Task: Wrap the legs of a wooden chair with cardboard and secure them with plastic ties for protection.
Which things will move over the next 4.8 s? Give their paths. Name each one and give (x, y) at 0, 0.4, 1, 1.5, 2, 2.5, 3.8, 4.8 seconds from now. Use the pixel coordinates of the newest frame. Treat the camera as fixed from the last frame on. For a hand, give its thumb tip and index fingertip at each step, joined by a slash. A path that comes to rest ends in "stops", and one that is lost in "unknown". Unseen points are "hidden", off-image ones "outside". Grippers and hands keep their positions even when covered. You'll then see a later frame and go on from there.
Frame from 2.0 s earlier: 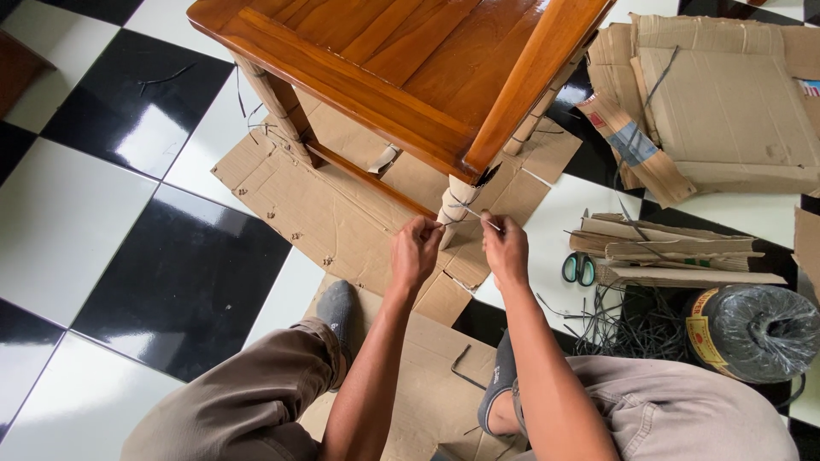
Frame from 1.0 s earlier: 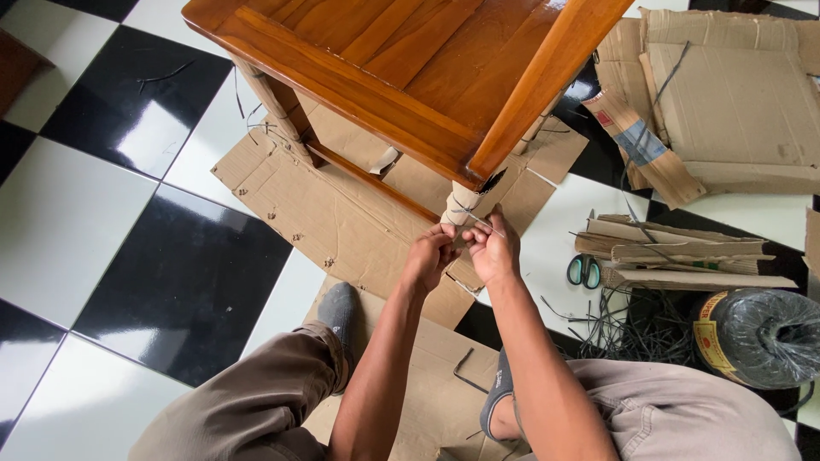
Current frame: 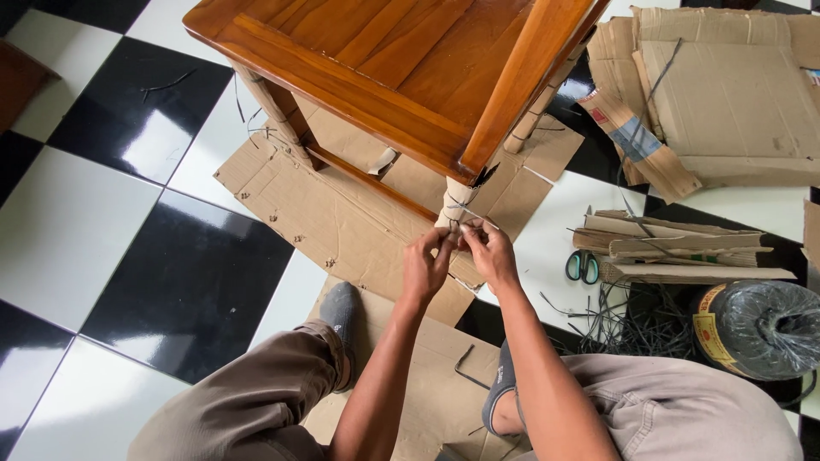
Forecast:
left hand: (458, 236)/(458, 235) (460, 250)/(459, 255) (448, 236)/(448, 225) (443, 241)/(443, 236) (444, 229)/(442, 230) (444, 226)/(449, 229) (446, 228)/(449, 232) (447, 229)/(448, 220)

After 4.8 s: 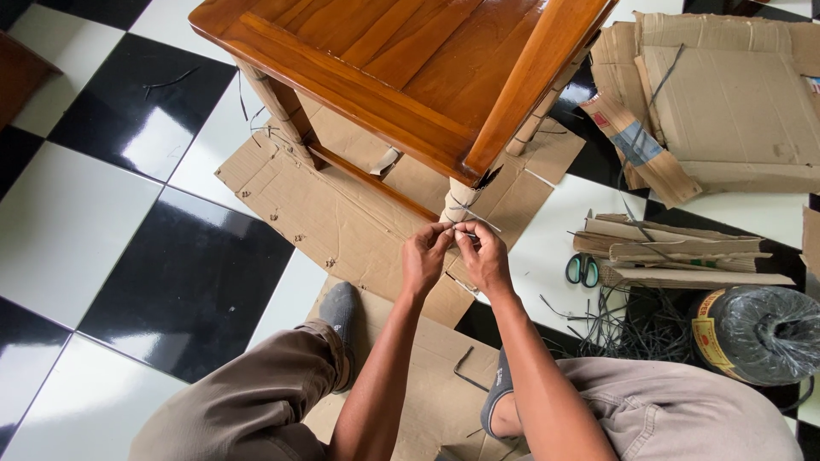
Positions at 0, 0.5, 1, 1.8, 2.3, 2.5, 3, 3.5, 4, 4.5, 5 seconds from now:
black plastic tie: (452, 227) (453, 226) (453, 225) (453, 226) (455, 210) stops
black plastic tie: hidden hidden hidden hidden hidden (549, 294) (553, 296) (548, 296) (545, 295) (545, 292) (495, 277)
left hand: (450, 232)/(452, 224) (452, 232)/(453, 228) (442, 227)/(446, 226) (441, 229)/(443, 228) (459, 267)/(459, 268) (461, 273)/(461, 275) (462, 291)/(460, 290) (468, 294)/(464, 288) (472, 285)/(472, 274) (474, 288)/(474, 280) (492, 287)/(489, 269)
right hand: (461, 234)/(457, 231) (460, 235)/(457, 232) (464, 231)/(470, 240) (472, 240)/(471, 250) (483, 262)/(482, 264) (500, 278)/(502, 278) (536, 312)/(536, 299) (517, 299)/(510, 282) (505, 284)/(506, 278) (531, 310)/(533, 293) (503, 272)/(490, 263)

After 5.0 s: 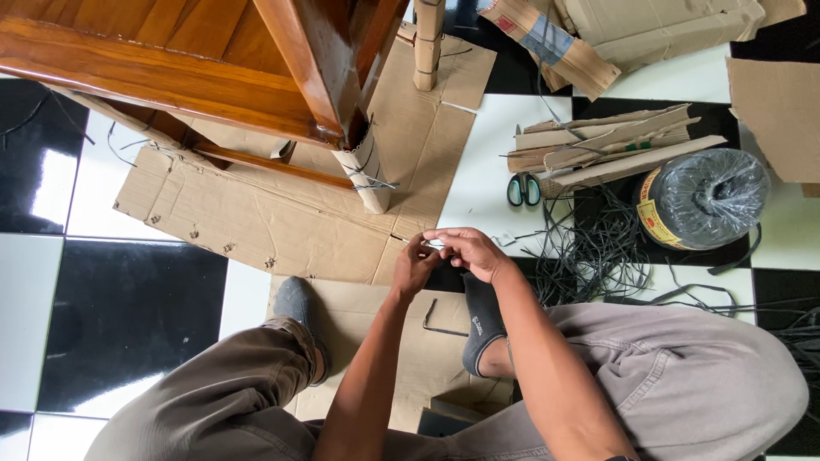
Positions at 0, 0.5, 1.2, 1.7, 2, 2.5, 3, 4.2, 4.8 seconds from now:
black plastic tie: (437, 245) (429, 232) (465, 205) (391, 172) (377, 194) (382, 214) (381, 227) (385, 218) (382, 218)
left hand: (440, 254)/(434, 236) (424, 224)/(431, 227) (350, 200)/(351, 194) (359, 176)/(368, 156) (363, 187)/(364, 182) (375, 212)/(374, 212) (386, 219)/(384, 221) (389, 225)/(389, 225) (385, 226)/(385, 226)
right hand: (441, 238)/(429, 231) (431, 227)/(424, 227) (462, 186)/(468, 193) (407, 165)/(406, 166) (407, 175)/(414, 181) (397, 214)/(398, 217) (388, 236)/(385, 239) (389, 213)/(392, 213) (389, 221)/(380, 217)

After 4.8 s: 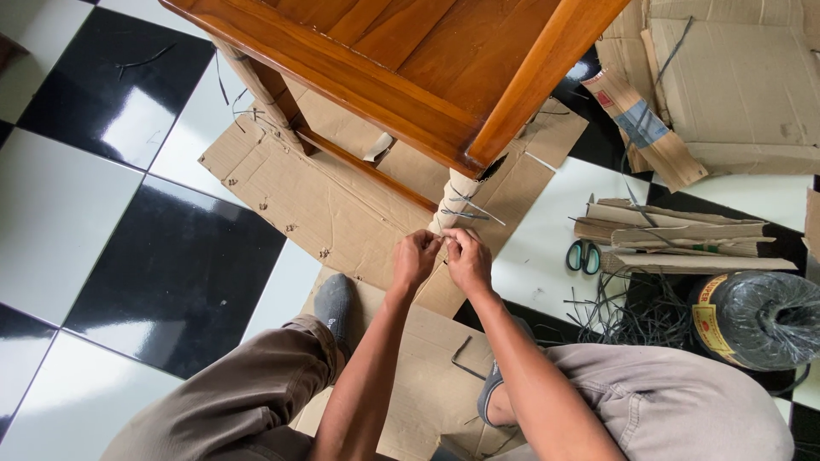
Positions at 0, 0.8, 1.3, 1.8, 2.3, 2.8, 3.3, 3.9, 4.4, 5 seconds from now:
right hand: (449, 241)/(441, 235) (450, 239)/(447, 238) (447, 239)/(448, 236) (448, 242)/(443, 238) (453, 243)/(452, 238) (464, 235)/(467, 235) (464, 237)/(467, 236) (449, 237)/(448, 226) stops

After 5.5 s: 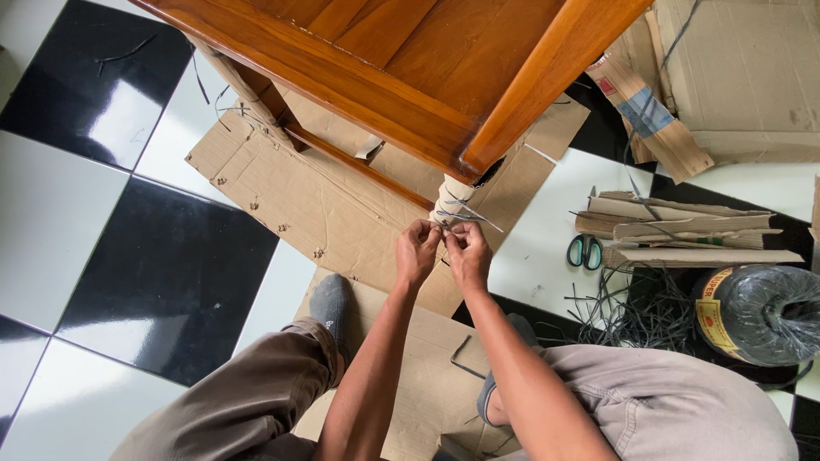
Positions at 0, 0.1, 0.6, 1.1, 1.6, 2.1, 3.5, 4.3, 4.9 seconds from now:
black plastic tie: (442, 229) (442, 229) (442, 227) (441, 229) (441, 230) (440, 230) (446, 235) (437, 228) (429, 210)
left hand: (439, 232)/(440, 233) (437, 233)/(439, 232) (438, 233)/(440, 232) (439, 235)/(440, 232) (437, 235)/(439, 225) (437, 232)/(438, 233) (447, 234)/(446, 235) (446, 243)/(447, 246) (401, 278)/(404, 283)
right hand: (448, 234)/(451, 232) (447, 234)/(452, 234) (447, 236)/(444, 231) (446, 236)/(444, 231) (447, 237)/(444, 234) (445, 239)/(443, 235) (452, 244)/(454, 246) (444, 265)/(449, 268) (397, 432)/(406, 396)

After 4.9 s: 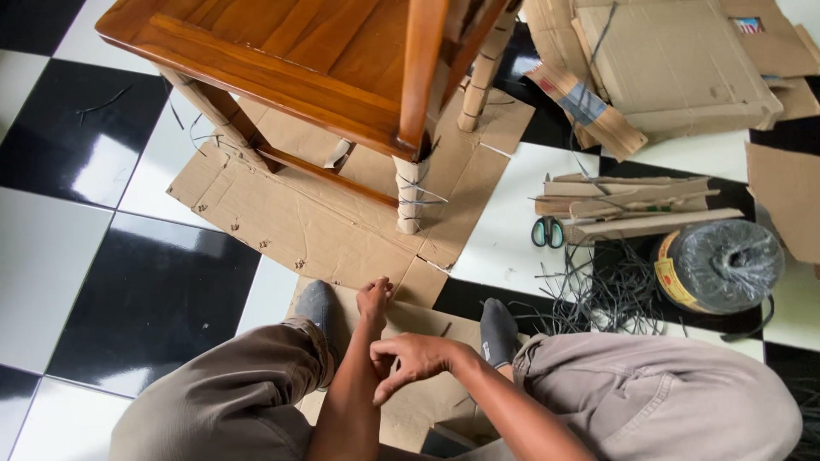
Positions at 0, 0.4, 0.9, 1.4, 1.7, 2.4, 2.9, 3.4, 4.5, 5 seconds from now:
black plastic tie: hidden hidden hidden hidden hidden (592, 302) (588, 299) (569, 293) (581, 295) (586, 302)
left hand: (383, 278)/(387, 283) (389, 268)/(393, 273) (432, 265)/(437, 268) (497, 266)/(498, 273) (511, 264)/(511, 269) (549, 307)/(546, 307) (540, 303)/(536, 305) (572, 286)/(566, 293) (580, 285)/(569, 298) (592, 300)/(578, 316)
right hand: (381, 401)/(389, 372) (388, 390)/(385, 370) (420, 395)/(424, 359) (483, 396)/(481, 348) (491, 359)/(500, 343) (579, 315)/(586, 310) (586, 314)/(586, 301) (575, 302)/(567, 299) (579, 317)/(588, 300) (595, 307)/(578, 301)

